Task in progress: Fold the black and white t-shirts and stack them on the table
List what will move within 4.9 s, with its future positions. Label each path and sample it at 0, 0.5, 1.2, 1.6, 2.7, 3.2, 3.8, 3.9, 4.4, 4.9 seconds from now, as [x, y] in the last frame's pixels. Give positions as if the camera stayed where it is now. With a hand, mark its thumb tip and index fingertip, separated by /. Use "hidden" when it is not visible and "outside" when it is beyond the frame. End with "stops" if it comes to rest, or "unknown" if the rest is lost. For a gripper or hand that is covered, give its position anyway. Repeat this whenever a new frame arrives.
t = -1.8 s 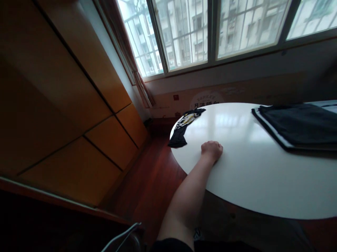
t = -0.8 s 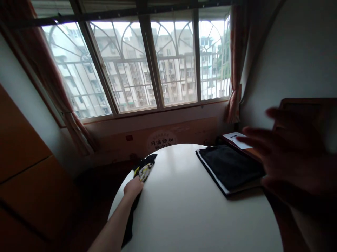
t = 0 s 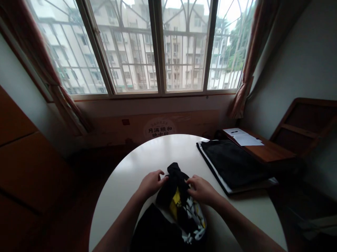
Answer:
black printed t-shirt: [176, 213] [181, 203] [206, 215] outside hidden [185, 222] [173, 206] [170, 200] [168, 195] [169, 192]
left hand: [167, 175]/[165, 174] [150, 163]/[148, 163] [163, 232]/[169, 234] [205, 164]/[200, 160] unknown
right hand: [189, 189]/[186, 185] [214, 163]/[214, 161] [214, 169]/[209, 154] [217, 178]/[206, 163] unknown

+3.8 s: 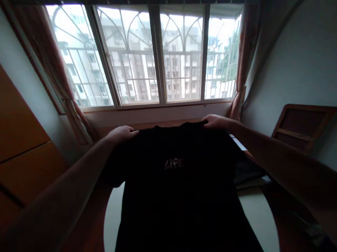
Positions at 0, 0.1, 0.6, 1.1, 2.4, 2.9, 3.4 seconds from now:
black printed t-shirt: [176, 196] [175, 197] [173, 200] [174, 198] [174, 189] [171, 185] [169, 187]
right hand: [202, 128]/[203, 129] [195, 139]/[195, 139] [177, 161]/[177, 153] [174, 157]/[176, 152] [174, 151]/[174, 146] [175, 153]/[172, 150] [156, 170]/[156, 163]

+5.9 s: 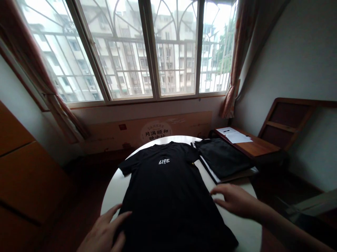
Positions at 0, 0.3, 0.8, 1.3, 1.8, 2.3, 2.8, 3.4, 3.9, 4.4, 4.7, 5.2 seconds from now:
black printed t-shirt: [166, 185] [164, 183] [164, 177] [164, 176] [164, 175] [163, 175] [164, 175] [165, 173] [167, 173] [166, 173] [166, 173] [166, 179]
left hand: [131, 216]/[137, 203] [183, 161]/[185, 160] [192, 156]/[192, 155] [188, 148]/[188, 147] [190, 147]/[187, 143] [186, 143]/[186, 141] [184, 141]/[181, 142] [186, 141]/[184, 142] [178, 145]/[181, 145] [179, 147]/[183, 147] [190, 148]/[190, 144] [173, 142]/[170, 137]
right hand: [214, 197]/[209, 194] [201, 153]/[198, 150] [199, 142]/[197, 142] [200, 141]/[199, 141] [198, 141]/[196, 142] [190, 143]/[189, 135] [195, 155]/[193, 150] [196, 155]/[195, 157] [190, 158]/[188, 160] [191, 160]/[186, 157] [189, 166]/[188, 157] [186, 163]/[186, 154]

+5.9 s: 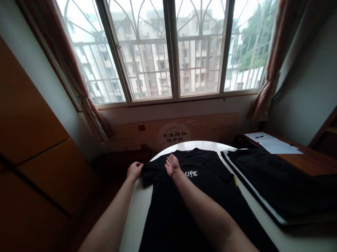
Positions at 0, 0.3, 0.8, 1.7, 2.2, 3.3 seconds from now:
left hand: [144, 164]/[142, 166] [154, 154]/[153, 155] [160, 185]/[161, 171] [170, 158]/[163, 154] [177, 156]/[172, 152] [148, 156]/[142, 149]
right hand: [171, 155]/[168, 155] [173, 158]/[167, 157] [177, 158]/[165, 158] [210, 146]/[207, 144] [215, 130]/[215, 125] [192, 148]/[189, 142]

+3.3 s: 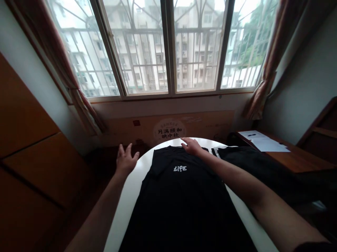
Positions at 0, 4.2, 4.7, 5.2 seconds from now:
black printed t-shirt: [182, 193] [186, 193] [192, 198] [199, 225]
right hand: [183, 145]/[180, 139] [179, 140]/[181, 141] [196, 147]/[195, 145] outside

